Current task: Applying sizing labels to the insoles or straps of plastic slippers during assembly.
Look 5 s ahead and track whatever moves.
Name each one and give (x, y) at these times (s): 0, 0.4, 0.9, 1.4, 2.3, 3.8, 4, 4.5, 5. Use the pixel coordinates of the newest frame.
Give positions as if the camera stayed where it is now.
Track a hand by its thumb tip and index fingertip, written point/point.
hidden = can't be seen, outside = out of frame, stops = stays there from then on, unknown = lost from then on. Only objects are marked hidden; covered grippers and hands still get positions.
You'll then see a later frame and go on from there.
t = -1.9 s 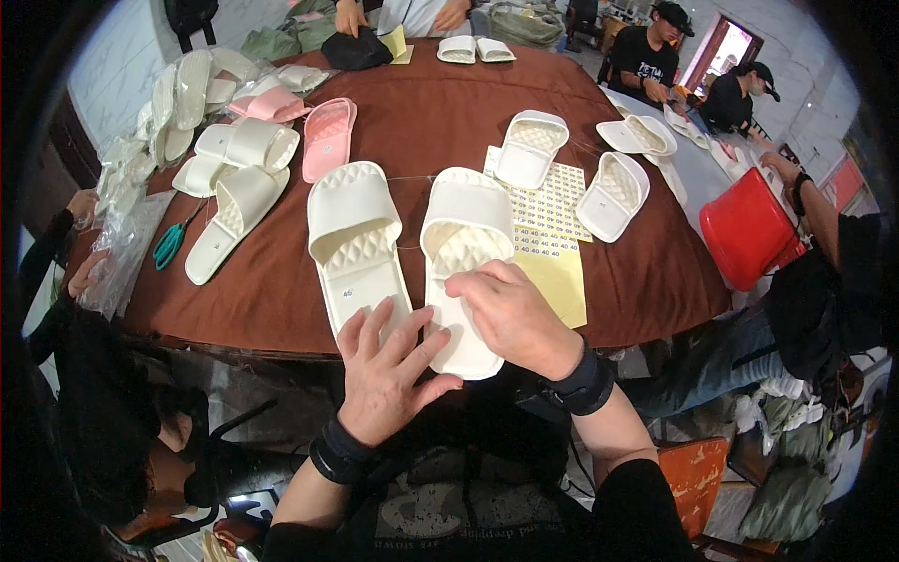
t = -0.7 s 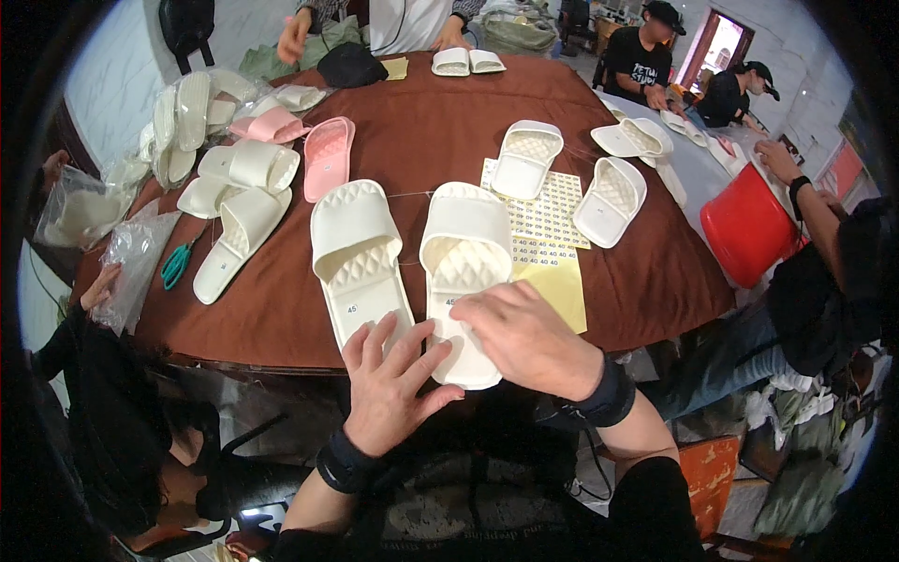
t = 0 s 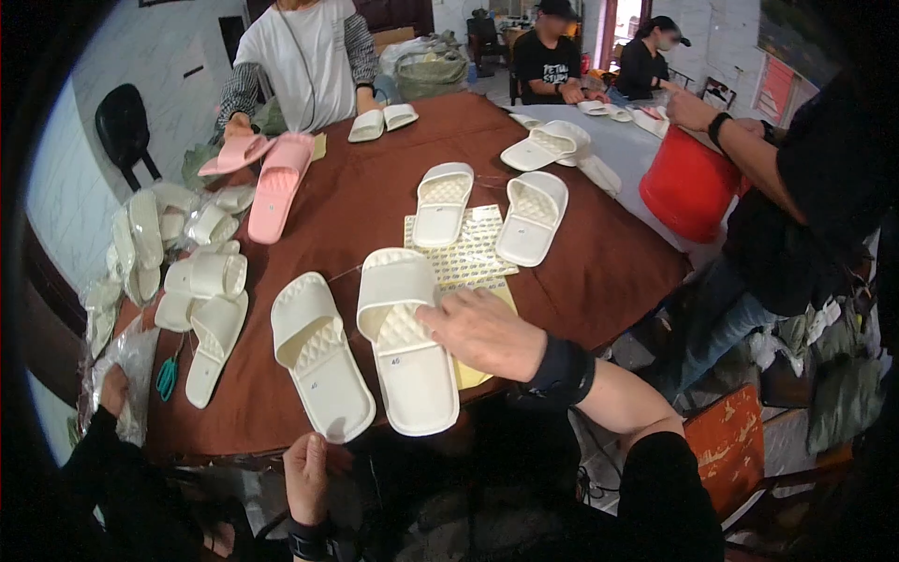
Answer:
white slipper, size 40, left foot: (319, 357) (318, 360) (309, 356) (441, 292) hidden hidden hidden hidden hidden
white slipper, size 40, right foot: (405, 340) (408, 348) (403, 344) (551, 278) hidden hidden hidden hidden hidden
white slipper, size 38, left foot: (208, 274) (208, 274) (208, 274) (208, 274) (208, 274) (284, 295) (285, 298) (311, 306) (304, 318)
white slipper, size 38, right foot: (214, 344) (214, 344) (214, 344) (214, 344) (228, 327) (331, 364) (331, 364) (343, 363) (331, 347)
left hand: (314, 431)/(339, 451) (308, 422)/(326, 419) (307, 455)/(318, 438) (409, 360)/(424, 383) (200, 320)/(203, 333) (270, 333)/(261, 312) (280, 329)/(275, 299) (319, 335)/(319, 326) (294, 317)/(299, 335)
right hand: (440, 331)/(432, 315) (434, 330)/(434, 319) (433, 320)/(430, 302) (577, 249)/(575, 244) (584, 251)/(575, 236) (532, 327)/(520, 316) (511, 345)/(497, 337) (496, 362)/(485, 353) (499, 366)/(484, 354)

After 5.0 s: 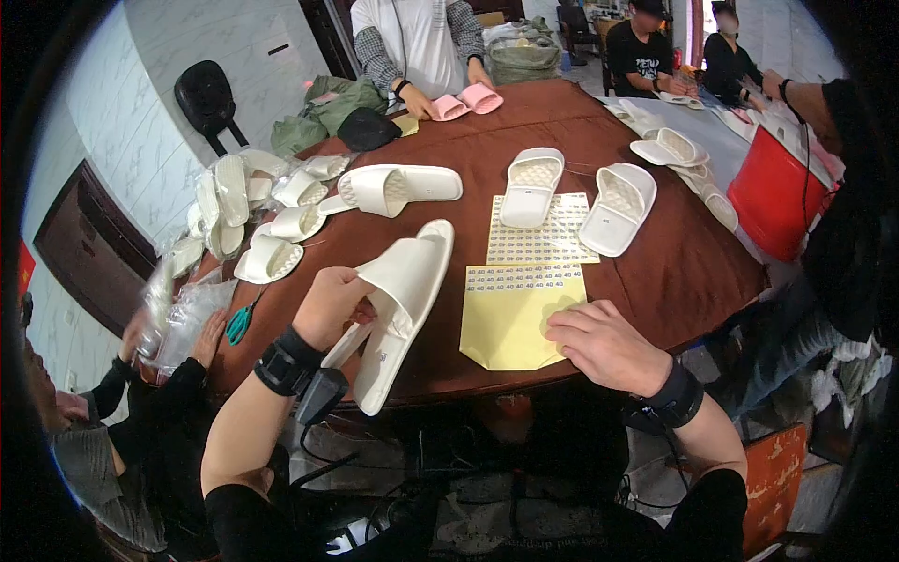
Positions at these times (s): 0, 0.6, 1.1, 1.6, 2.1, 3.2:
white slipper, size 38, left foot: (382, 281) (399, 305) (388, 299) stops
white slipper, size 38, right foot: (403, 309) (456, 296) stops
yellow size sticker sheet: (523, 316) (523, 316) (523, 316) (546, 319) (542, 313) (528, 314)
left hand: (372, 279)/(375, 297) (404, 300)/(403, 289) (447, 400)/(451, 350) (461, 382)/(451, 339) (456, 374)/(442, 332) (450, 372)/(437, 331)
right hand: (566, 352)/(553, 337) (586, 348)/(572, 335) (548, 375)/(533, 330) (555, 380)/(534, 360) (550, 376)/(533, 355) (536, 272)/(537, 260)

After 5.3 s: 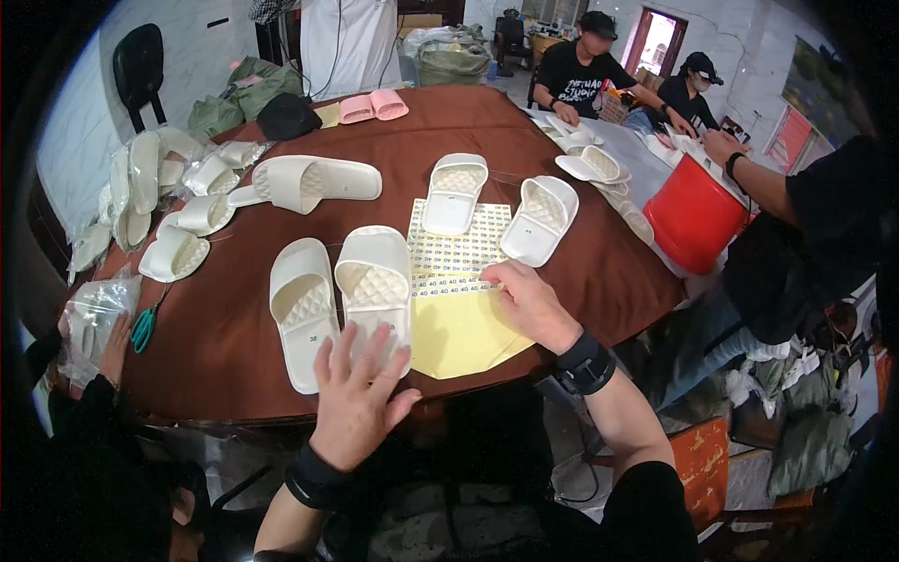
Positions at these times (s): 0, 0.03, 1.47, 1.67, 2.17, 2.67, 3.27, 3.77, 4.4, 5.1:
right hand: (501, 295)/(491, 278) (501, 294)/(490, 276) (412, 318)/(396, 305) (409, 321)/(395, 308) (408, 320)/(385, 300) (403, 320)/(380, 288) (387, 311)/(370, 288) (378, 309)/(365, 295) (374, 312)/(370, 290) (382, 295)/(375, 280)

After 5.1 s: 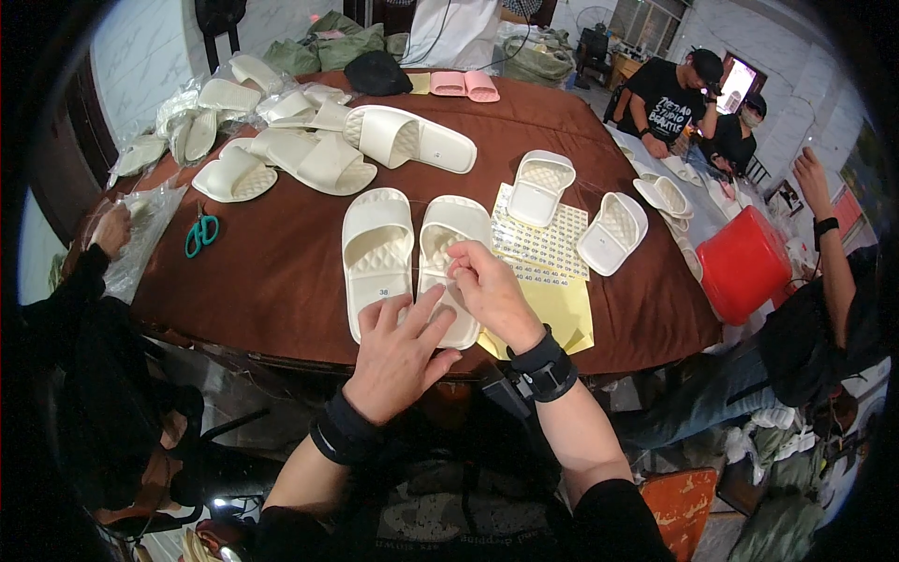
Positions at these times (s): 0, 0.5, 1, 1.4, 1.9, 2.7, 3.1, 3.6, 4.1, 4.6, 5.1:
white slipper, size 38, left foot: (378, 261) (378, 261) (378, 261) (378, 261) (378, 261) (390, 270) (409, 247) (644, 150) hidden hidden hidden
white slipper, size 38, right foot: (452, 263) (452, 263) (452, 263) (452, 263) (452, 263) (460, 253) (487, 209) (682, 189) hidden hidden hidden
cream quilted slipper: (317, 159) (317, 159) (317, 159) (317, 159) (317, 159) (317, 159) (317, 159) (317, 159) (317, 159) (317, 159) (338, 158)
left hand: (453, 356)/(450, 314) (461, 353)/(454, 292) (457, 356)/(449, 300) (432, 345)/(429, 311) (348, 305)/(344, 280) (354, 293)/(353, 283) (326, 298)/(331, 287) (350, 298)/(351, 288) (335, 257)/(335, 240) (337, 166)/(325, 148) (331, 163)/(322, 157)
right hand: (456, 268)/(452, 252) (456, 268)/(450, 250) (457, 271)/(450, 252) (449, 296)/(438, 272) (455, 314)/(434, 291) (416, 264)/(425, 258) (429, 233)/(439, 220) (669, 158)/(667, 153) (591, 225)/(586, 213) (546, 209)/(539, 194) (477, 169)/(480, 131)

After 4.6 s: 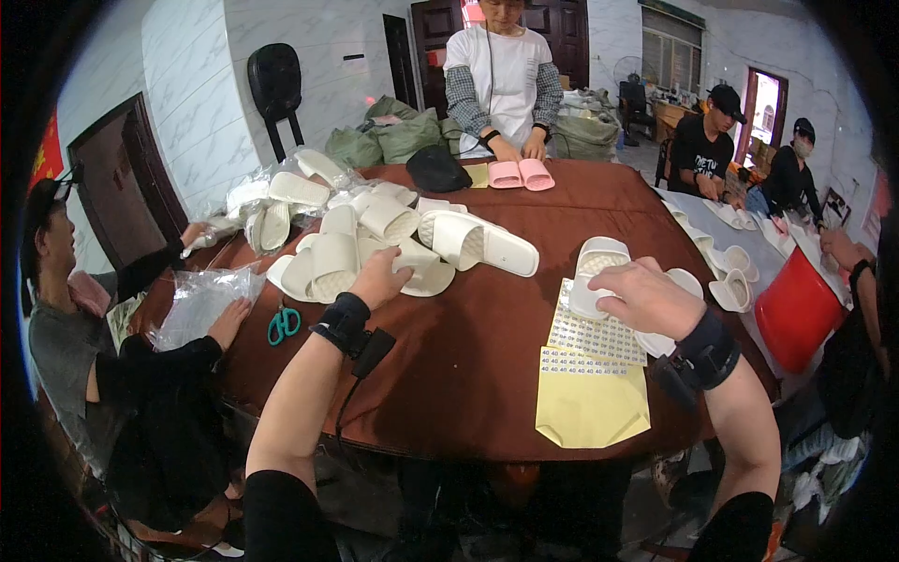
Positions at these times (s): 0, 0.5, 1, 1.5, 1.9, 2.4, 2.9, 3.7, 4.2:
white slipper, size 41, right foot: (480, 243) (480, 243) (484, 243) (524, 230) (554, 218) (516, 274) (487, 370) (500, 394) (514, 384)
white slipper, size 41, left foot: hidden (431, 216) (431, 216) (495, 264) (493, 280) (480, 335) (479, 435) (447, 450) (437, 397)
cream quilted slipper: (419, 267) (412, 268) (426, 272) (431, 238) (436, 230) (395, 358) (392, 375) (421, 293) (421, 293)
left hand: (411, 270)/(397, 251) (404, 264)/(395, 257) (417, 265)/(416, 269) (410, 223)/(420, 229) (406, 200)/(417, 201) (381, 333)/(385, 328) (382, 362)/(380, 349) (405, 460)/(401, 438) (421, 418)/(436, 389)
right hand: (602, 306)/(596, 291) (539, 268)/(539, 230) (527, 265)/(520, 244) (578, 232)/(563, 213) (648, 226)/(631, 205) (642, 291)/(627, 273) (611, 385)/(601, 375) (560, 433)/(550, 423) (548, 417)/(528, 405)

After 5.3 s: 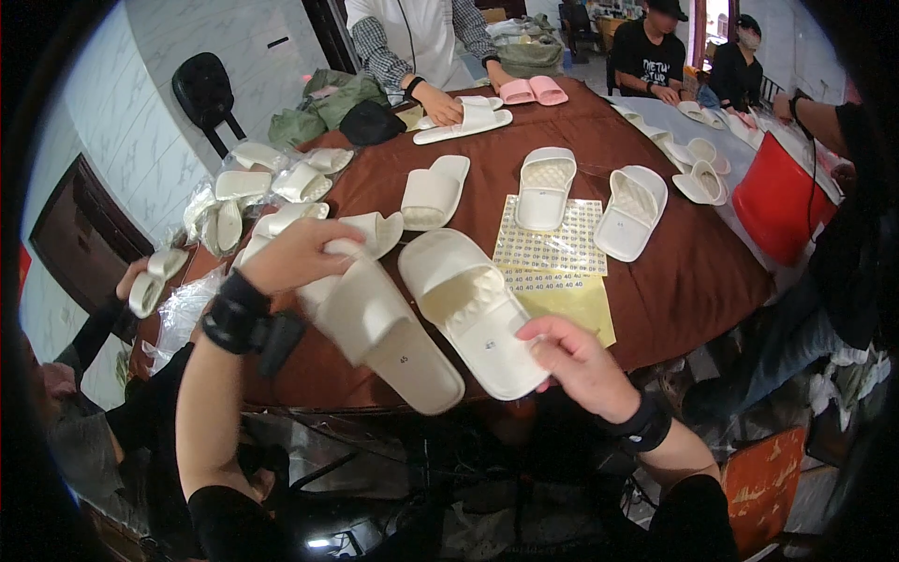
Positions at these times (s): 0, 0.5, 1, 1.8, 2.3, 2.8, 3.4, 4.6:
white slipper, size 41, left foot: (379, 326) (401, 315) stops
left hand: (343, 264)/(357, 247) (439, 373)/(444, 352) (463, 397)/(472, 369) stops
right hand: (533, 351)/(516, 338) (527, 353)/(517, 330) (490, 341)/(472, 324) (485, 334)/(471, 320) (498, 319)/(487, 312) (504, 320)/(488, 308) (504, 314)/(490, 299) (513, 358)/(501, 344)

